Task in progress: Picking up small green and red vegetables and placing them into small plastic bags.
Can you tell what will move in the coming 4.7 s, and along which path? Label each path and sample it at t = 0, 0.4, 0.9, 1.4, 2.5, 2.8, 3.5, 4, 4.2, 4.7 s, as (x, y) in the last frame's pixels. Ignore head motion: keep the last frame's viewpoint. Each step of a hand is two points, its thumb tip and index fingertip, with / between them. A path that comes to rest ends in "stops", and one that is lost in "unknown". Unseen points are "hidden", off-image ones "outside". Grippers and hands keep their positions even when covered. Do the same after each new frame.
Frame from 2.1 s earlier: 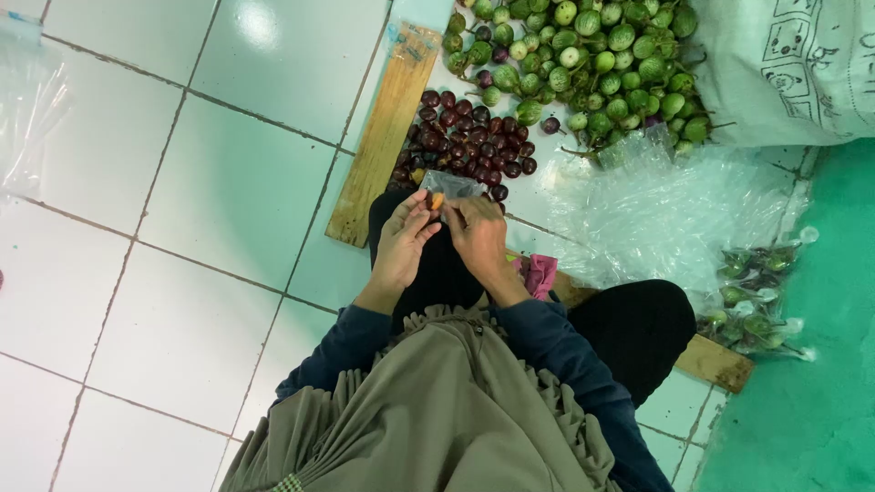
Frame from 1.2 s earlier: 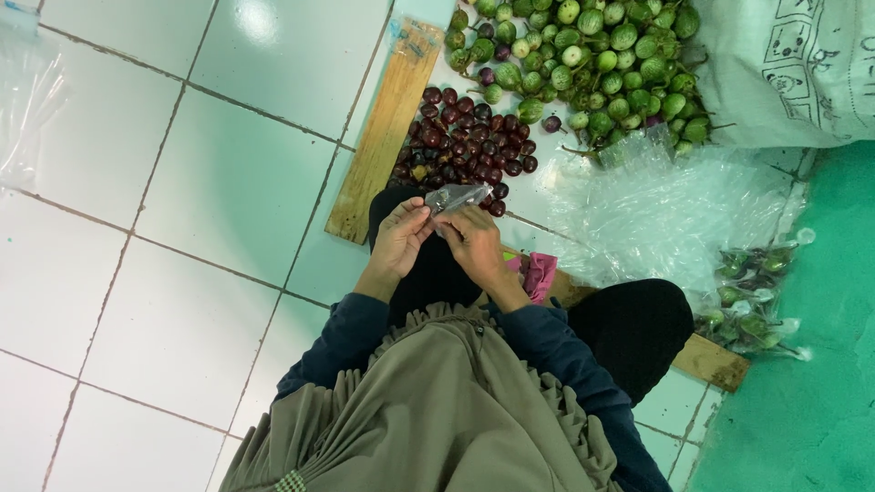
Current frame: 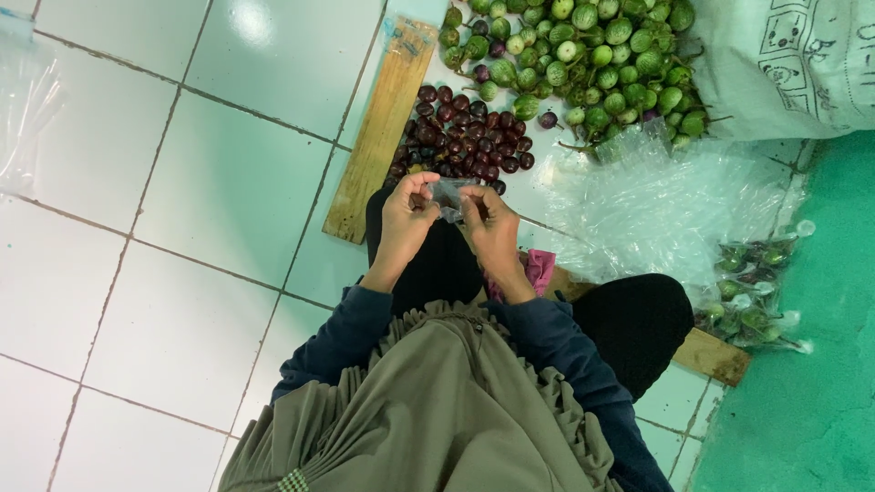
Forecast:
pink cloth: (539, 269) (539, 269) (539, 269) (539, 269) (530, 256) (551, 266) (561, 266) (564, 291) (561, 285) (565, 258)
round green eggplant with stem: hidden hidden hidden hidden (575, 153) (512, 223) (531, 269) (545, 256) (523, 255) (513, 259)
left hand: (433, 208)/(434, 180) (425, 171)/(425, 147) (459, 144)/(456, 119) (592, 172)/(596, 158) (581, 160)/(564, 142) (519, 234)/(507, 207) (532, 276)/(536, 226) (542, 256)/(527, 232) (517, 238)/(527, 232) (518, 233)/(519, 231)
right hand: (464, 197)/(462, 193) (490, 195)/(491, 178) (533, 256)/(545, 239) (530, 255)/(542, 234) (541, 246)/(544, 242) (556, 253)/(560, 245) (534, 247)/(527, 234) (566, 235)/(545, 246) (549, 240)/(534, 244) (534, 250)/(523, 227)

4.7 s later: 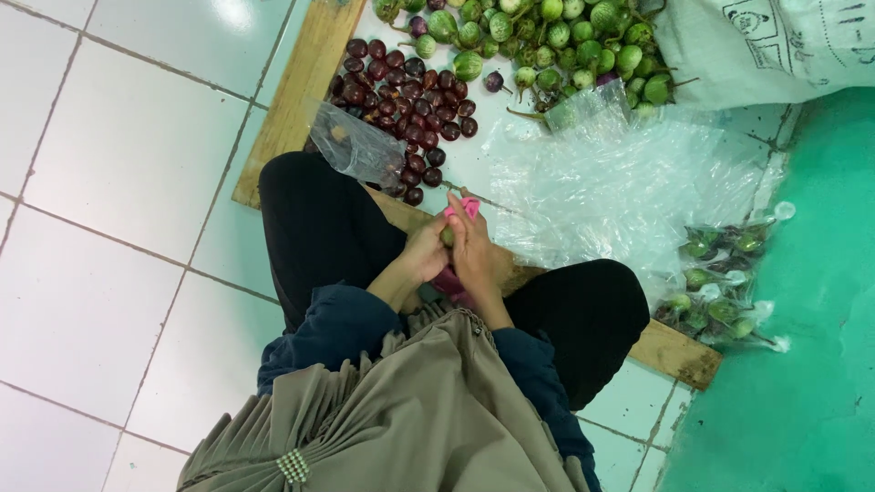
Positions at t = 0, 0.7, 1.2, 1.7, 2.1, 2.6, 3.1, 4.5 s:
pink cloth: (465, 212) (481, 223) (507, 230) (460, 229) (456, 234) (483, 229) (501, 232) (497, 232)
round green eggplant with stem: (448, 235) (465, 239) (471, 253) (468, 241) (466, 233) (464, 224) (472, 235) (326, 138)
left hand: (451, 203)/(458, 204) (469, 247)/(471, 198) (477, 243)/(487, 226) (458, 226)/(475, 235) (464, 211)/(474, 220) (468, 216)/(469, 213) (476, 227)/(475, 210) (340, 137)/(325, 111)
right hand: (454, 216)/(447, 191) (481, 220)/(508, 203) (532, 208)/(528, 199) (466, 213)/(460, 196) (463, 221)/(460, 200) (507, 209)/(502, 192) (539, 207)/(530, 190) (518, 206)/(527, 194)

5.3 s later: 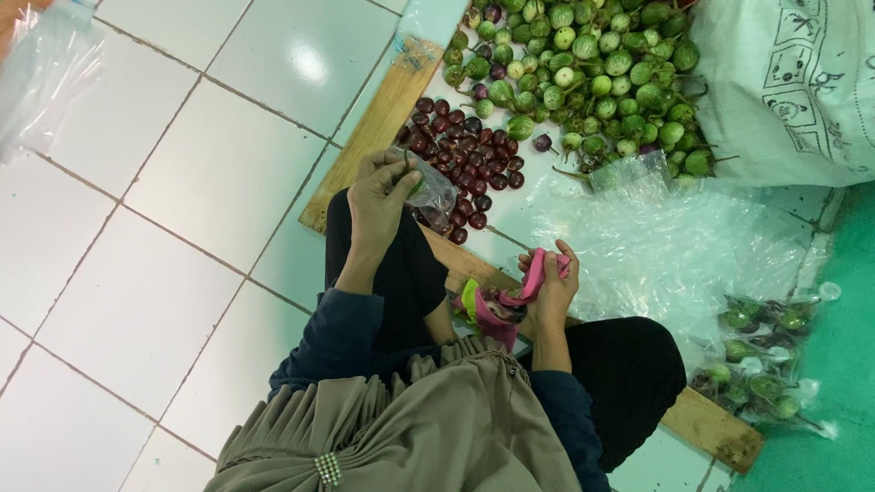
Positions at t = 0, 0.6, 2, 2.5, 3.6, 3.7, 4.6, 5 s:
small clear plastic bag: (429, 190) (433, 191) (433, 222) stops
pink cloth: (532, 280) (532, 279) (516, 253) (497, 254) (535, 247) (548, 249) (535, 272) (529, 260)
round green eggplant with stem: (410, 183) (418, 199) (426, 216) stops
pale green eggplant with stem: (484, 108) (484, 108) (484, 108) hidden (517, 179) (516, 208) (539, 271) (532, 268)
left hand: (413, 171)/(410, 158) (418, 182)/(416, 164) (527, 193)/(546, 178) (480, 119)/(487, 95) (516, 174)/(519, 170) (513, 203)/(519, 199) (537, 266)/(532, 246) (528, 264)/(523, 238)
right hand: (554, 253)/(561, 243) (553, 252)/(560, 242) (516, 252)/(532, 231) (498, 253)/(504, 240) (551, 245)/(552, 246) (561, 249)/(565, 246) (558, 249)/(539, 260) (539, 252)/(530, 241)

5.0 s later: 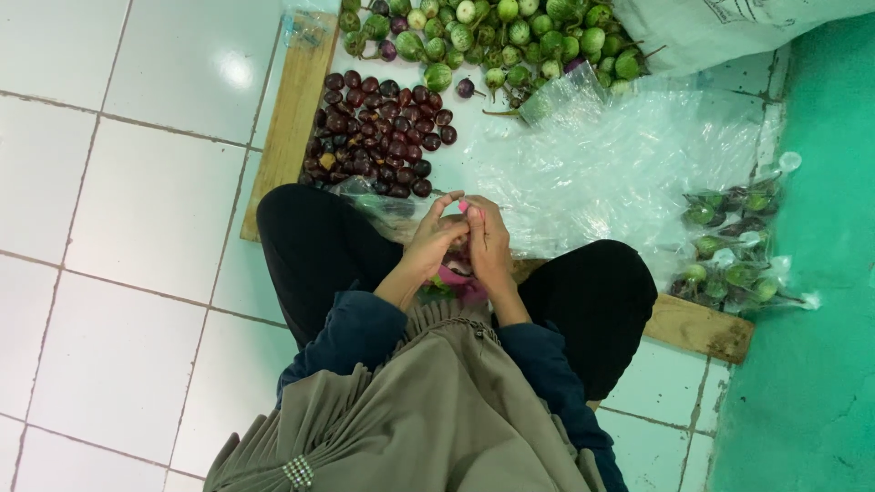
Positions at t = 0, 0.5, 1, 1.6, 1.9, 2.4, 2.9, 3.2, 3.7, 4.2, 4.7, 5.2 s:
small clear plastic bag: (381, 208) (381, 208) (381, 208) (381, 208) (381, 208) (381, 208) (381, 208) (381, 208) (377, 199) (391, 193) (383, 180) (395, 146)
pink cloth: (463, 219) (471, 214) (500, 220) (483, 220) (492, 216) (462, 273) (458, 261) (471, 254) (465, 248) stops
pale green eggplant with stem: (472, 225) (463, 224) (454, 223) (470, 231) (470, 244) (421, 235) (441, 234) (461, 218) (429, 210) (367, 193) (363, 193) (358, 194)
left hand: (471, 221)/(463, 197) (471, 209)/(475, 200) (452, 215)/(448, 210) (476, 232)/(471, 214) (484, 252)/(474, 225) (433, 248)/(419, 213) (445, 245)/(433, 204) (437, 217)/(417, 182) (402, 204)/(402, 171) (344, 184)/(338, 145) (320, 168)/(308, 119) (353, 201)/(330, 110)
right hand: (471, 208)/(462, 199) (472, 212)/(473, 188) (526, 198)/(504, 207) (510, 200)/(518, 178) (497, 206)/(527, 182) (463, 254)/(469, 262) (455, 224)/(455, 233) (478, 216)/(479, 219) (447, 208)/(446, 203) (367, 191)/(368, 184) (352, 178)/(358, 174) (330, 168)/(346, 175)

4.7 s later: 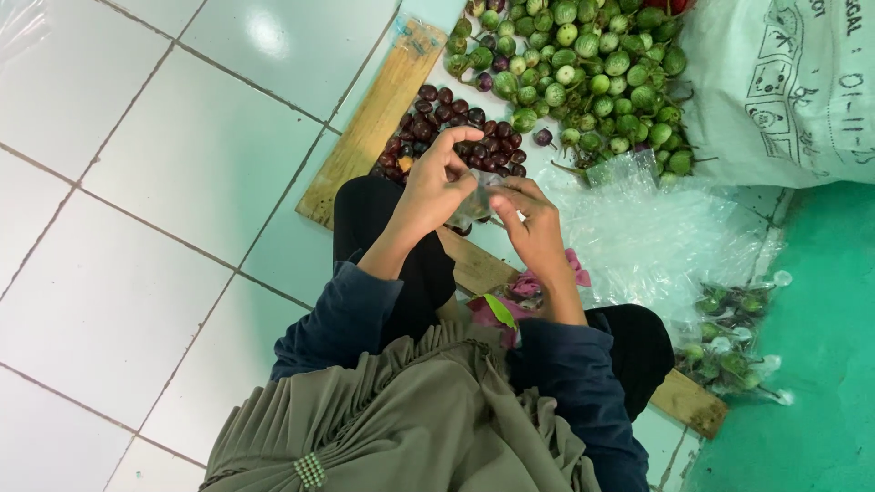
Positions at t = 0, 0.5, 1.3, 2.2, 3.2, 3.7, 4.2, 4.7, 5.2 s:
small clear plastic bag: (477, 200) (525, 178) (612, 196) (591, 221) (564, 227) (558, 269) (536, 282) (527, 295) (544, 280)
pale green eggplant with stem: (499, 212) (529, 217) (577, 246) (578, 268) hidden hidden hidden hidden hidden
left hand: (466, 177)/(478, 132) (513, 220)/(508, 133) (552, 286)/(532, 214) (545, 279)/(554, 248) (564, 294)/(570, 267) (572, 310)/(592, 307) (558, 307)/(537, 316) (556, 315)/(548, 324) (544, 285)/(550, 304)
right hand: (493, 196)/(489, 192) (546, 192)/(554, 201) (706, 202)/(710, 220) (646, 233)/(659, 250) (596, 264)/(616, 267) (579, 269)/(593, 265) (572, 263)/(577, 255) (537, 278)/(543, 268) (627, 249)/(635, 233)

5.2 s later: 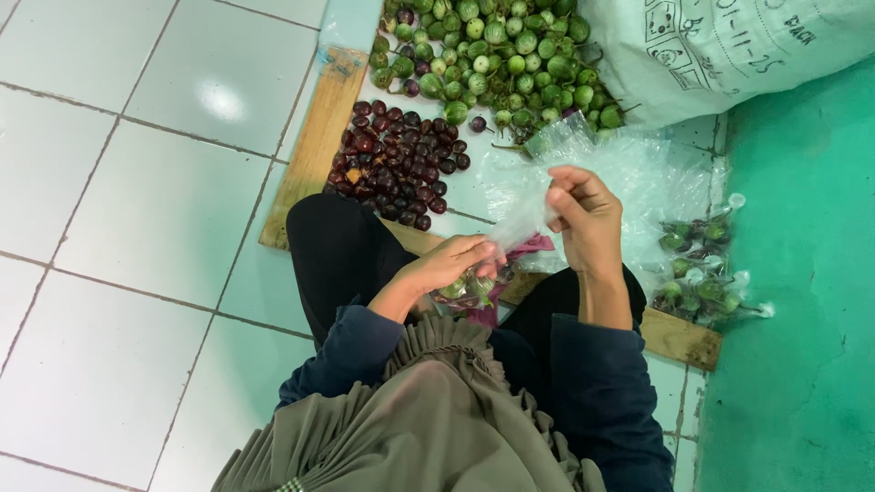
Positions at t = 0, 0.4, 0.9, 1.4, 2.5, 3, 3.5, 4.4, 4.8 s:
small clear plastic bag: (499, 246) (486, 265) (495, 261) (503, 246) (473, 261) (477, 258) stops
left hand: (491, 245)/(503, 262) (489, 243)/(504, 263) (503, 256)/(504, 276) (499, 235)/(497, 255) (489, 234)/(485, 252) (474, 243)/(473, 257) (486, 249)/(495, 216) (480, 236)/(476, 229) (486, 244)/(481, 238)
right hand: (549, 189)/(553, 173) (506, 237)/(504, 235) (493, 264)/(487, 234) (550, 220)/(548, 209) (519, 231)/(516, 201) (494, 246)/(495, 268) (487, 232)/(488, 236) (484, 235)/(481, 236) (483, 244)/(482, 241)

